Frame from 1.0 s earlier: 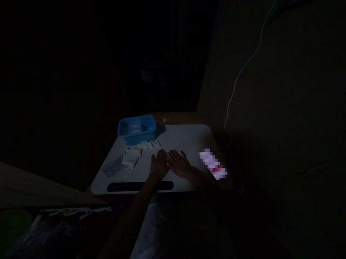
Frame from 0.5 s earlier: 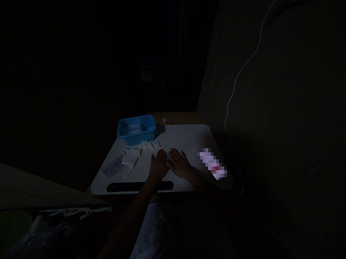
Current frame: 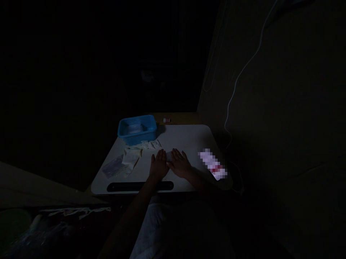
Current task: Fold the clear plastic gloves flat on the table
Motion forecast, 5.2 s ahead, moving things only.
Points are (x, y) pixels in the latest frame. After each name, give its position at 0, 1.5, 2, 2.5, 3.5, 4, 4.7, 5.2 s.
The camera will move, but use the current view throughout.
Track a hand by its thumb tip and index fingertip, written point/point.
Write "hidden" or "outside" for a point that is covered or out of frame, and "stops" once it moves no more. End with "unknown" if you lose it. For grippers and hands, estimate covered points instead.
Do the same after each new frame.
clear plastic glove: (169, 157) (173, 156) (173, 155) (169, 159) (168, 158) (145, 129) (136, 126) (138, 131)
left hand: (167, 162)/(165, 152) (168, 160)/(166, 151) (166, 160)/(166, 151) (163, 157)/(164, 155) (159, 161)/(161, 161) (131, 134)/(131, 132) (126, 128)/(129, 128) (130, 130)/(132, 129)
right hand: (168, 163)/(170, 153) (172, 151)/(172, 153) (175, 151)/(173, 152) (173, 153)/(171, 153) (169, 153)/(170, 154) (148, 126)/(150, 127) (138, 126)/(138, 124) (139, 130)/(139, 128)

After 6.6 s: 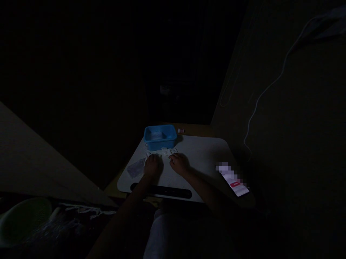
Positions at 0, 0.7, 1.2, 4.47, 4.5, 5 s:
left hand: (160, 161)/(159, 159) (156, 153)/(154, 154) (152, 150)/(149, 151) unknown
right hand: (172, 160)/(168, 159) (185, 162)/(182, 160) (183, 162)/(180, 161) (200, 159)/(198, 155) (200, 160)/(198, 156) (194, 167)/(191, 159)

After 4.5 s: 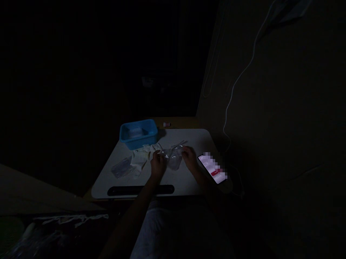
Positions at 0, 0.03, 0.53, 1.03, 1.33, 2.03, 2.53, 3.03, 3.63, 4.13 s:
clear plastic glove: (174, 155) (174, 155) (171, 156) (171, 157) (170, 157) (175, 153) (177, 158) (175, 160) stops
right hand: (183, 153)/(181, 148) (183, 153)/(181, 149) (178, 161)/(174, 153) (178, 163)/(176, 162) (177, 163)/(174, 159) (183, 158)/(180, 156) (187, 164)/(182, 161) (181, 163)/(176, 160) (183, 158)/(179, 153) (186, 157)/(182, 154)

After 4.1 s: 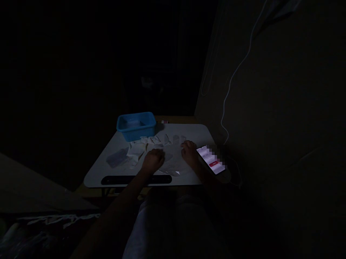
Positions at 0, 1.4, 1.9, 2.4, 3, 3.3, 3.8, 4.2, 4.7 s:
left hand: (162, 156)/(162, 155) (174, 157)/(168, 148) stops
right hand: (183, 149)/(180, 147) (168, 143)/(166, 140) (177, 148)/(175, 142) (178, 152)/(177, 146) (179, 151)/(179, 144) stops

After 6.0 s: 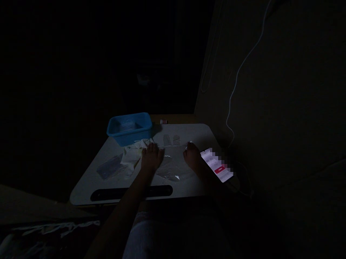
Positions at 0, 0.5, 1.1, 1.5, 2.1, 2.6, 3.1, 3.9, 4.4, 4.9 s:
right hand: (185, 150)/(187, 143) (183, 151)/(183, 145) (188, 144)/(188, 135) unknown

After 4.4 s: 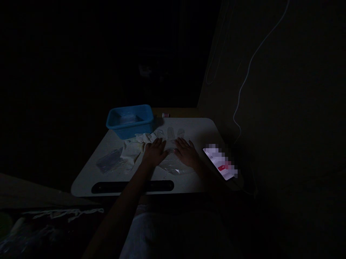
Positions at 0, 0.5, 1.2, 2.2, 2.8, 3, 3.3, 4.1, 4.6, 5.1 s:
clear plastic glove: (172, 151) (172, 151) (174, 150) (176, 145) (175, 146) (176, 146) (176, 147) (178, 149) (179, 151) (176, 152)
left hand: (168, 150)/(166, 141) (168, 148)/(166, 139) (162, 171)/(173, 163) (173, 162)/(172, 160) (165, 162)/(165, 160) (168, 164)/(170, 162) (166, 161)/(166, 165) (169, 161)/(168, 157) (165, 159)/(165, 158) (161, 158)/(159, 149)
right hand: (174, 150)/(173, 141) (177, 150)/(173, 142) (188, 151)/(182, 147) (184, 161)/(182, 163) (185, 162)/(182, 164) (186, 160)/(183, 162) (190, 159)/(185, 156) (190, 156)/(188, 158) (194, 154)/(191, 150) (193, 154)/(191, 147)

